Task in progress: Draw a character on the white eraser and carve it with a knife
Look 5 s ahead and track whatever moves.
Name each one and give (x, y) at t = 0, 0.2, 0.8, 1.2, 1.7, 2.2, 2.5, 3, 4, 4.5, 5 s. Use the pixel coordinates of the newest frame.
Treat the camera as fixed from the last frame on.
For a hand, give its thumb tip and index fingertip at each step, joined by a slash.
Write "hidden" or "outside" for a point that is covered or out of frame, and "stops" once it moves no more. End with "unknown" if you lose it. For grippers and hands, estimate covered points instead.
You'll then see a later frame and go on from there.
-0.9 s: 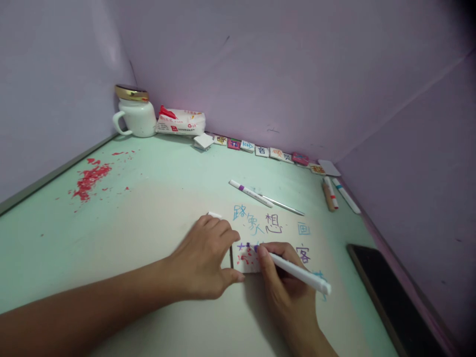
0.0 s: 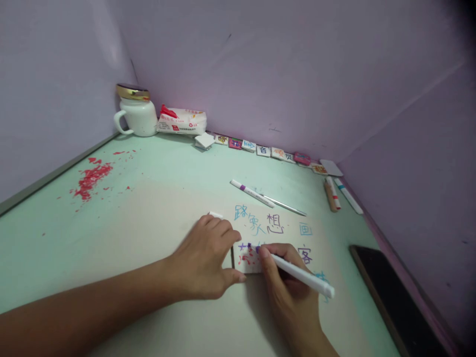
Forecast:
right hand: (263, 251)/(261, 256) (264, 250)/(262, 261) (261, 250)/(258, 256) (257, 254)/(253, 255) (255, 253)/(251, 257) (256, 253)/(251, 256) (260, 250)/(258, 256) (258, 254)/(256, 258) (263, 249)/(261, 258) (254, 255)/(251, 258) (257, 251)/(254, 255)

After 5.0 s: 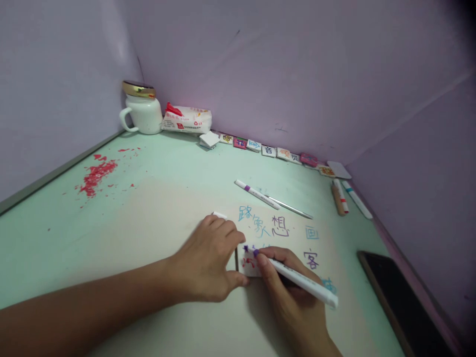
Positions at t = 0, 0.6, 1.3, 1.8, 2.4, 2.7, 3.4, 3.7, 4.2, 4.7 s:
white marker with purple tip: (294, 277) (296, 277) (311, 281) (307, 279) (308, 278) (307, 277) (316, 279) (314, 281) (309, 292) (302, 288)
right hand: (263, 254)/(259, 259) (264, 254)/(261, 260) (277, 254)/(274, 262) (272, 254)/(269, 263) (273, 256)/(271, 263) (274, 254)/(271, 259) (283, 253)/(279, 258) (283, 259)/(278, 263) (275, 267)/(270, 275) (266, 263)/(263, 271)

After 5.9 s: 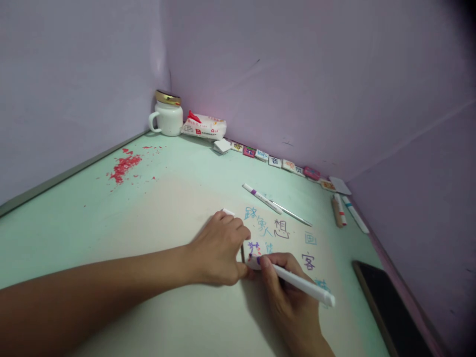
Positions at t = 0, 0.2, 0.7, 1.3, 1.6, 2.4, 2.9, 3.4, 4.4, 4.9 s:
white marker with purple tip: (295, 280) (301, 277) (296, 278) (296, 278) (296, 275) (296, 277) (300, 265) (296, 264) (302, 272) (300, 271)
right hand: (263, 259)/(260, 265) (270, 255)/(267, 263) (265, 257)/(262, 265) (266, 257)/(263, 264) (268, 253)/(264, 259) (265, 257)/(262, 263) (273, 249)/(270, 261) stops

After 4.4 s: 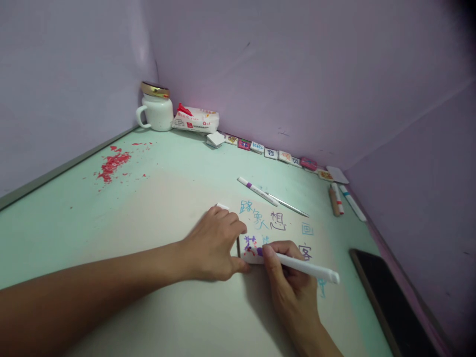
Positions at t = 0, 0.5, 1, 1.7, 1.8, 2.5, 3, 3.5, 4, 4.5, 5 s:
white marker with purple tip: (296, 264) (294, 263) (300, 266) (292, 263) (292, 263) (293, 264) (294, 263) (293, 264) (293, 263) (294, 264) (309, 265)
right hand: (268, 246)/(264, 255) (265, 246)/(261, 255) (269, 247)/(267, 257) (262, 248)/(259, 254) (262, 248)/(259, 254) (264, 247)/(261, 254) (266, 246)/(262, 256) (265, 247)/(262, 256) (266, 247)/(263, 257) (265, 247)/(262, 258) (278, 244)/(275, 255)

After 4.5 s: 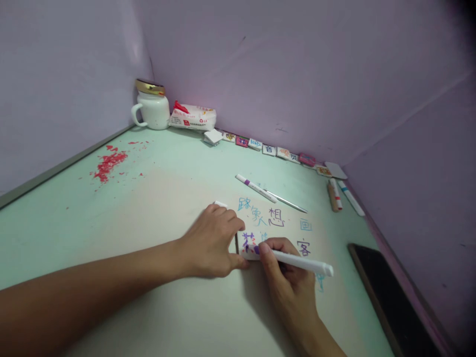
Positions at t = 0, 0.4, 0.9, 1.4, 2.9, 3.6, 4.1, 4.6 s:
white marker with purple tip: (292, 260) (307, 260) (323, 280) (347, 308) (297, 258) stops
right hand: (263, 243)/(260, 255) (276, 240)/(273, 251) unknown

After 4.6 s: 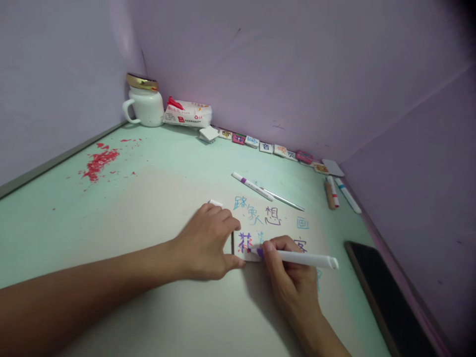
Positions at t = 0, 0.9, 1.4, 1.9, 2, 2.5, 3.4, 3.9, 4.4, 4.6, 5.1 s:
white marker with purple tip: (295, 257) (300, 265) (294, 268) (301, 265) (298, 264) (295, 262) (298, 260) (301, 257) (301, 255) (306, 258) (316, 264)
right hand: (267, 241)/(264, 257) (269, 245)/(266, 260) (264, 249)/(260, 262) (270, 244)/(267, 257) (268, 243)/(265, 254) (266, 244)/(262, 253) (270, 242)/(266, 257) (273, 239)/(270, 255) (271, 240)/(269, 254) (276, 239)/(273, 252) (283, 241)/(278, 252)

